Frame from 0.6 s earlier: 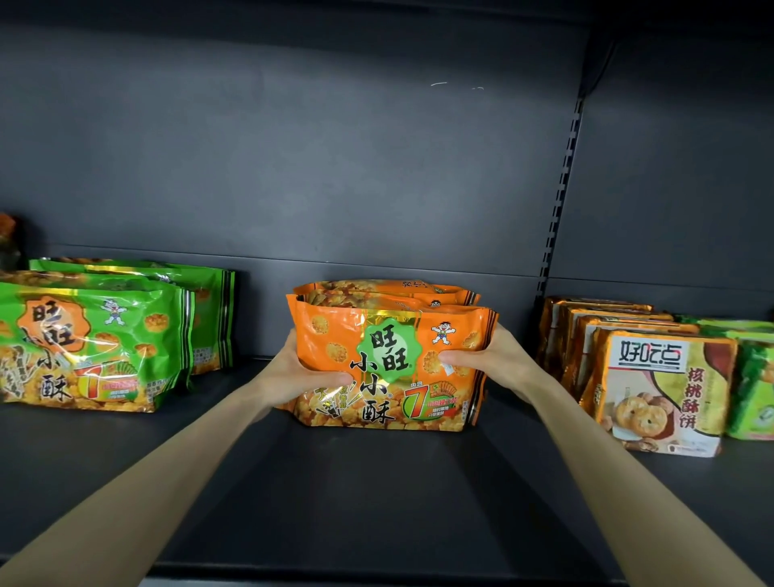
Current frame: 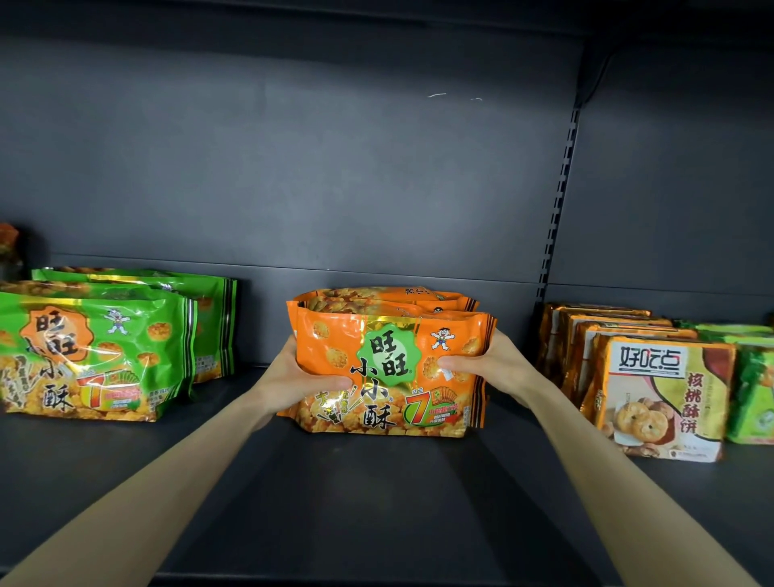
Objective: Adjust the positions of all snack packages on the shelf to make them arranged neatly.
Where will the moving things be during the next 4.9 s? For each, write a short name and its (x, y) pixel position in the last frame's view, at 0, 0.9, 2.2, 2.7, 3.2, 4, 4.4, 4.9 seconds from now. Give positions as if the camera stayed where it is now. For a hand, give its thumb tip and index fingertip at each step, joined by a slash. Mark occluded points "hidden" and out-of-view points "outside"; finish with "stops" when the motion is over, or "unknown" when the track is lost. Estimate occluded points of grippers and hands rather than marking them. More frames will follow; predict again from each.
stack of orange snack bags: (389, 367) (389, 366) (461, 365) stops
stack of green snack bags: (103, 346) (103, 346) (103, 346) (80, 347) (96, 341) (141, 347) (140, 347) (147, 346)
left hand: (352, 387)/(326, 333) (345, 385)/(317, 335) (50, 334)/(31, 283) outside outside/(43, 320) (64, 371)/(72, 326) (59, 375)/(68, 327) (68, 375)/(72, 327)
right hand: (438, 361)/(443, 326) (434, 363)/(443, 329) (210, 320)/(233, 279) (127, 348)/(195, 281) (134, 337)/(158, 312) (168, 353)/(217, 305) (173, 351)/(219, 306) (180, 353)/(229, 309)

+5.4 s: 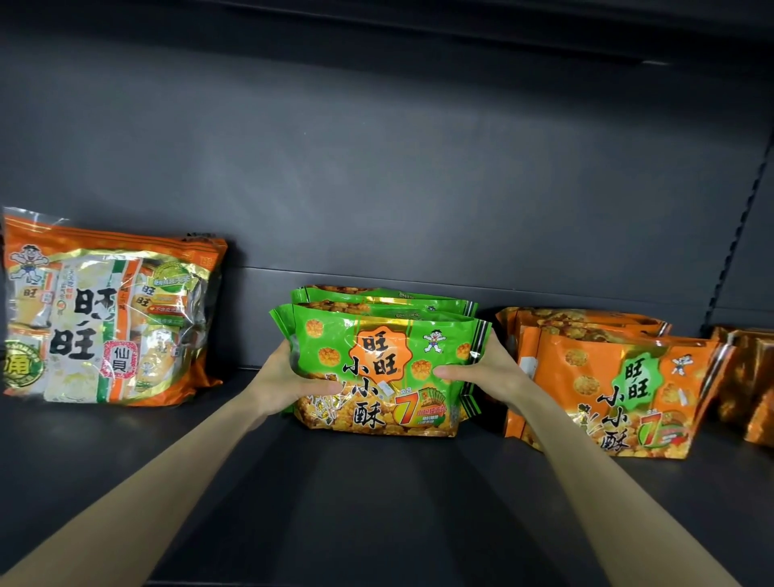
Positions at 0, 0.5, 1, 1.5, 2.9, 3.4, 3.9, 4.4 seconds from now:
orange and clear rice cracker bags: (109, 315) (109, 315) (109, 315) (109, 315) (161, 317) (174, 318) stops
left hand: (344, 394)/(327, 344) (333, 381)/(292, 343) (256, 353)/(241, 315) (70, 336)/(68, 297) (107, 371)/(101, 307) (117, 374)/(118, 315) (120, 372)/(120, 312) (116, 370)/(114, 329)
right hand: (432, 374)/(457, 329) (444, 364)/(492, 295) (396, 334)/(407, 297) (193, 323)/(222, 281) (186, 332)/(234, 301) (196, 331)/(246, 301) (195, 332)/(245, 303) (196, 334)/(254, 306)

